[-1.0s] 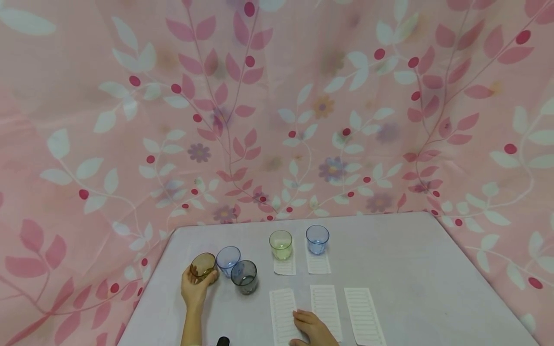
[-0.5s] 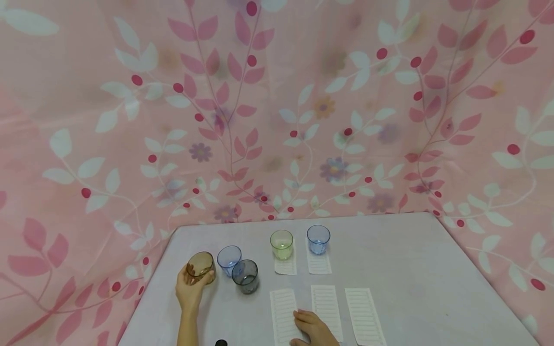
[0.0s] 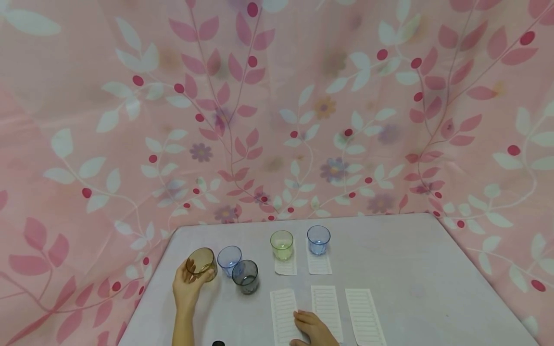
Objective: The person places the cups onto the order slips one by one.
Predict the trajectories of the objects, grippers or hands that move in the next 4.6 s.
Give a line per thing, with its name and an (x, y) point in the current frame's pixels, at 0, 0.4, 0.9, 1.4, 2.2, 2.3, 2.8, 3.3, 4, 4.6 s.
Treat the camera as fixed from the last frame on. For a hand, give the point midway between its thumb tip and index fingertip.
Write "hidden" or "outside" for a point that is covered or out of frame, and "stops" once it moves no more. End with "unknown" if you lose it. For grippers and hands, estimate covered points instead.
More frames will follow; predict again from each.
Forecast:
amber glass cup: (202, 264) (207, 261) (216, 258) (225, 257) (236, 260) (239, 261) (248, 265) (257, 270) (265, 276) (269, 281)
left hand: (196, 266) (201, 261) (211, 259) (219, 258) (232, 262) (234, 263) (243, 267) (252, 272) (261, 278) (265, 282)

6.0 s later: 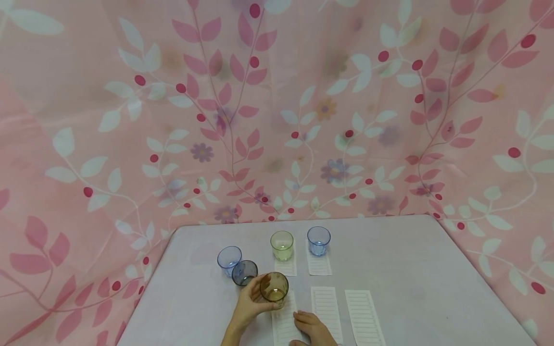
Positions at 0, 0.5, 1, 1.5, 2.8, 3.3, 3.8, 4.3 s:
amber glass cup: (274, 289) (277, 292) (279, 295) (282, 299) stops
left hand: (271, 291) (273, 294) (276, 297) (278, 300) (280, 297) (281, 296) (280, 297) (273, 295)

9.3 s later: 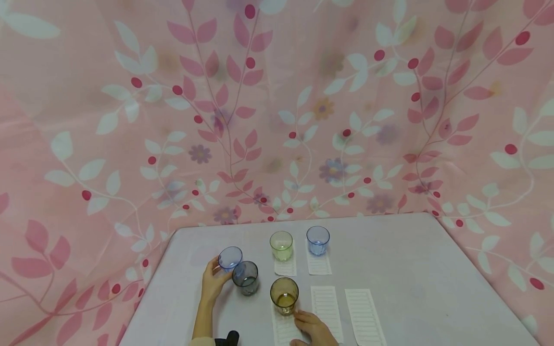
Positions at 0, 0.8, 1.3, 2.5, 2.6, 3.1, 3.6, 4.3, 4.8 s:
blue glass cup: (230, 259) (229, 260) (223, 260) (225, 256) (227, 256) (235, 256) (239, 258) (251, 255) (260, 256)
left hand: (224, 266) (224, 265) (217, 265) (218, 261) (220, 261) (228, 261) (232, 263) (245, 260) (254, 261)
right hand: (290, 333) (334, 328) (341, 336) (334, 338) (334, 338) (333, 337) (325, 336) stops

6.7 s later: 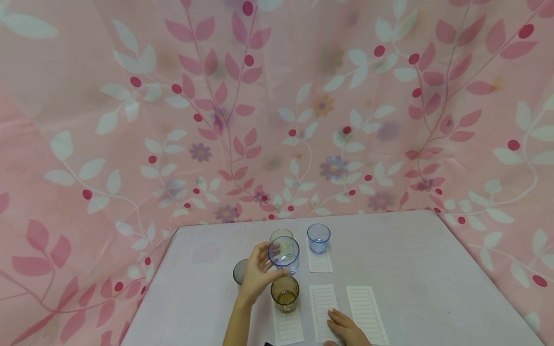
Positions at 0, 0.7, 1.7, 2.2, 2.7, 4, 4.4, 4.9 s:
blue glass cup: (284, 255) (301, 258) (314, 267) (318, 277) (323, 284) (326, 287) stops
left hand: (279, 259) (295, 257) (313, 267) (317, 278) (322, 286) (322, 287) stops

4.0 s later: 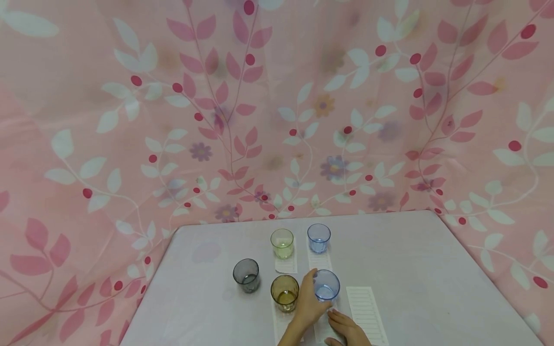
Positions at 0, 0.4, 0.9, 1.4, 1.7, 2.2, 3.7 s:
left hand: (322, 287) (319, 290) (320, 291) (321, 291) (322, 290) (323, 290) (249, 267)

